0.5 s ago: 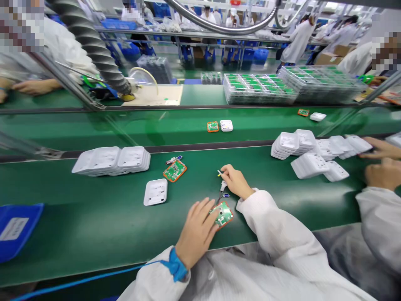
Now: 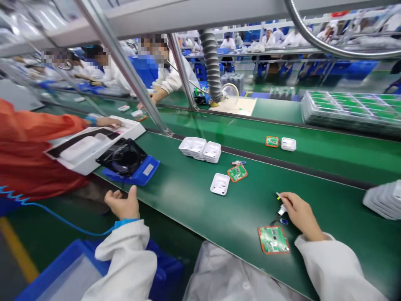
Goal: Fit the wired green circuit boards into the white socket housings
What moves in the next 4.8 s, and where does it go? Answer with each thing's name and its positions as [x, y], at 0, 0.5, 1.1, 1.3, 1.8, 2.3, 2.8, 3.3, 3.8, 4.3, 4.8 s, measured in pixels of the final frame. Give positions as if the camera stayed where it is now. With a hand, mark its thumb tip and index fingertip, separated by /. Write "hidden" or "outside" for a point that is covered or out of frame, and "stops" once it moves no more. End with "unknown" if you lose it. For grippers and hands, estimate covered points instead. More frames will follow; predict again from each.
wired green circuit board with orange rim: [273, 239] [273, 239] [273, 240] [273, 240] [272, 239] [272, 237] [281, 233] [286, 233] [273, 220] stops
right hand: [283, 198]/[279, 197] [282, 199]/[279, 197] [281, 198]/[279, 197] [281, 198]/[279, 197] [281, 199]/[279, 198] [282, 197]/[278, 196] [286, 192]/[283, 192] [289, 193]/[287, 195] [274, 199]/[272, 200] [277, 201]/[273, 203] [271, 202]/[270, 205]

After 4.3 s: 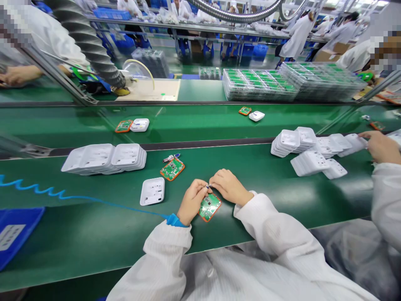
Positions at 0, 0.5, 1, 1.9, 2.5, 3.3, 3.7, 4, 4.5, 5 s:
wired green circuit board with orange rim: [209, 206] [211, 207] [204, 211] [221, 204] [230, 206] [226, 180] [225, 180] [225, 180] [226, 181] [229, 182]
white socket housing: [152, 191] [152, 191] [153, 190] [203, 195] [211, 196] [206, 186] stops
left hand: [208, 188]/[208, 188] [207, 188]/[208, 190] [145, 186]/[143, 192] [199, 197]/[198, 178] [209, 186]/[210, 181] [202, 179]/[205, 175] stops
right hand: [212, 183]/[211, 186] [209, 186]/[210, 189] [196, 183]/[204, 179] [209, 187]/[205, 187] [213, 185]/[212, 182] [208, 182]/[208, 186] [208, 183]/[208, 187] stops

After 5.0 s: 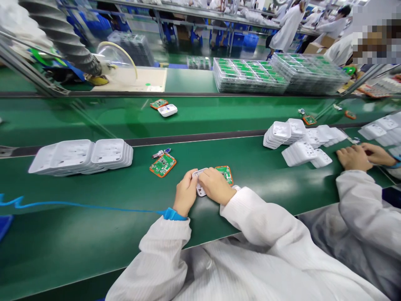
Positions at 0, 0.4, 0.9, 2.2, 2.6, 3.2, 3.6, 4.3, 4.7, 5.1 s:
wired green circuit board with orange rim: [163, 165] [163, 165] [163, 165] [204, 193] [213, 213] [214, 213] [214, 201] [209, 202] stops
wired green circuit board with orange rim: [224, 175] [226, 171] hidden [193, 109] stops
white socket housing: [201, 182] [207, 184] [206, 183] [209, 105] stops
left hand: [196, 177]/[198, 171] [197, 176]/[200, 170] [198, 173]/[203, 169] [202, 200]/[203, 185] [207, 214]/[210, 201] [212, 186]/[207, 185] [210, 187]/[211, 185] [204, 183]/[204, 182] [205, 183]/[205, 183] [204, 180]/[204, 182]
right hand: [201, 180]/[201, 183] [207, 186]/[211, 185] [205, 184]/[206, 175] [208, 167]/[205, 165] [211, 182]/[209, 179] [207, 175]/[203, 177] [215, 161]/[216, 165] [210, 177]/[208, 180] stops

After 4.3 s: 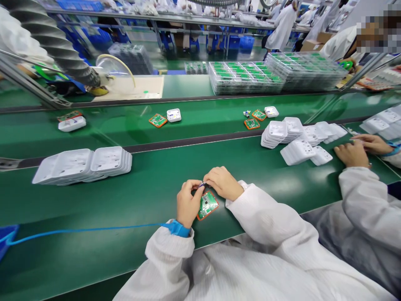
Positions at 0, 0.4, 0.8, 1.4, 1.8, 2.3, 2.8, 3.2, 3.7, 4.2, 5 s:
wired green circuit board with orange rim: [207, 205] [207, 204] [206, 204] [193, 190] [187, 188] [191, 193] [209, 195] [205, 206] [209, 207] [214, 203] [214, 181]
wired green circuit board with orange rim: [252, 124] [252, 124] [252, 124] [226, 124] [216, 128] [230, 157] stops
white socket housing: hidden hidden hidden hidden hidden [101, 156] [142, 162] [187, 187] [194, 192] [198, 195] [193, 191]
left hand: [202, 186]/[202, 185] [202, 186]/[202, 186] [201, 183]/[202, 185] [194, 173]/[194, 174] [192, 172]/[194, 173] [167, 167]/[166, 165] [153, 172]/[151, 176] [182, 181]/[182, 183] [187, 194]/[186, 178] [194, 187]/[193, 184] [191, 184]/[192, 181]
right hand: [206, 180]/[206, 183] [207, 181]/[207, 184] [204, 181]/[205, 184] [225, 127]/[233, 120] [216, 134]/[222, 124] [200, 176]/[210, 172] [207, 177]/[207, 176] [203, 186]/[200, 185] [202, 185]/[198, 183] [199, 186]/[198, 182] [198, 187]/[198, 189]

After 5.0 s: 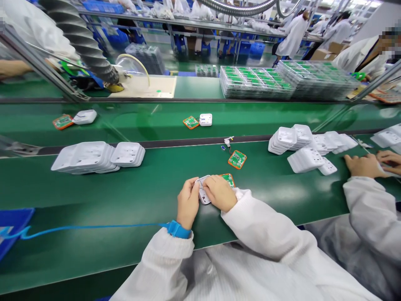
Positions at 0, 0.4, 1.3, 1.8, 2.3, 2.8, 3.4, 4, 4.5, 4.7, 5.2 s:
wired green circuit board with orange rim: [227, 181] [226, 181] [226, 191] [226, 197] [201, 117] stops
wired green circuit board with orange rim: [237, 159] [237, 159] [237, 159] [237, 159] [232, 164] [221, 194] [223, 195] [220, 195] [219, 198] [218, 201] [209, 196]
white socket housing: [205, 189] [205, 190] [206, 191] [203, 188] [215, 111] stops
left hand: [198, 183]/[199, 180] [198, 184]/[199, 180] [198, 185]/[202, 179] [194, 180]/[195, 173] [194, 180]/[195, 176] [212, 173]/[210, 173] [218, 175]/[218, 174] [218, 178]/[218, 175] [218, 180]/[219, 179] [217, 180]/[218, 180] [154, 158]/[147, 155]
right hand: [205, 186]/[205, 188] [202, 189]/[203, 191] [206, 193]/[209, 180] [208, 185]/[207, 177] [224, 167]/[226, 161] [231, 164]/[228, 165] [232, 163]/[231, 163] [225, 173]/[224, 176] [223, 175]/[222, 179] [219, 176]/[220, 180] [206, 173]/[216, 172]

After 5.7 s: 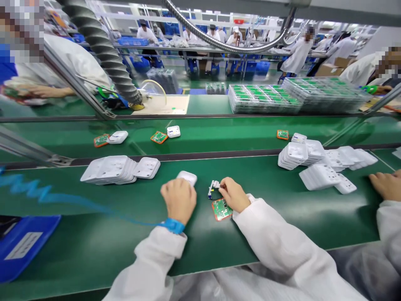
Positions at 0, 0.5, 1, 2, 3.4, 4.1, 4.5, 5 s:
wired green circuit board with orange rim: [222, 209] [224, 220] [229, 218] [236, 195] [234, 190] [236, 207] [237, 216] [242, 135]
white socket housing: [187, 179] [207, 199] [213, 204] [214, 204] [213, 201] [216, 202] [216, 200] [254, 131]
left hand: [188, 186]/[186, 189] [199, 191]/[201, 192] [208, 202]/[209, 192] [208, 195]/[210, 193] [207, 195]/[208, 191] [212, 194]/[216, 188] [208, 189]/[211, 184] [194, 185]/[195, 181]
right hand: [221, 189]/[221, 188] [217, 198]/[213, 196] [217, 198]/[214, 197] [213, 199]/[214, 202] [214, 203]/[216, 201] [218, 205]/[218, 193] [219, 202]/[220, 193] [231, 168]/[232, 157]

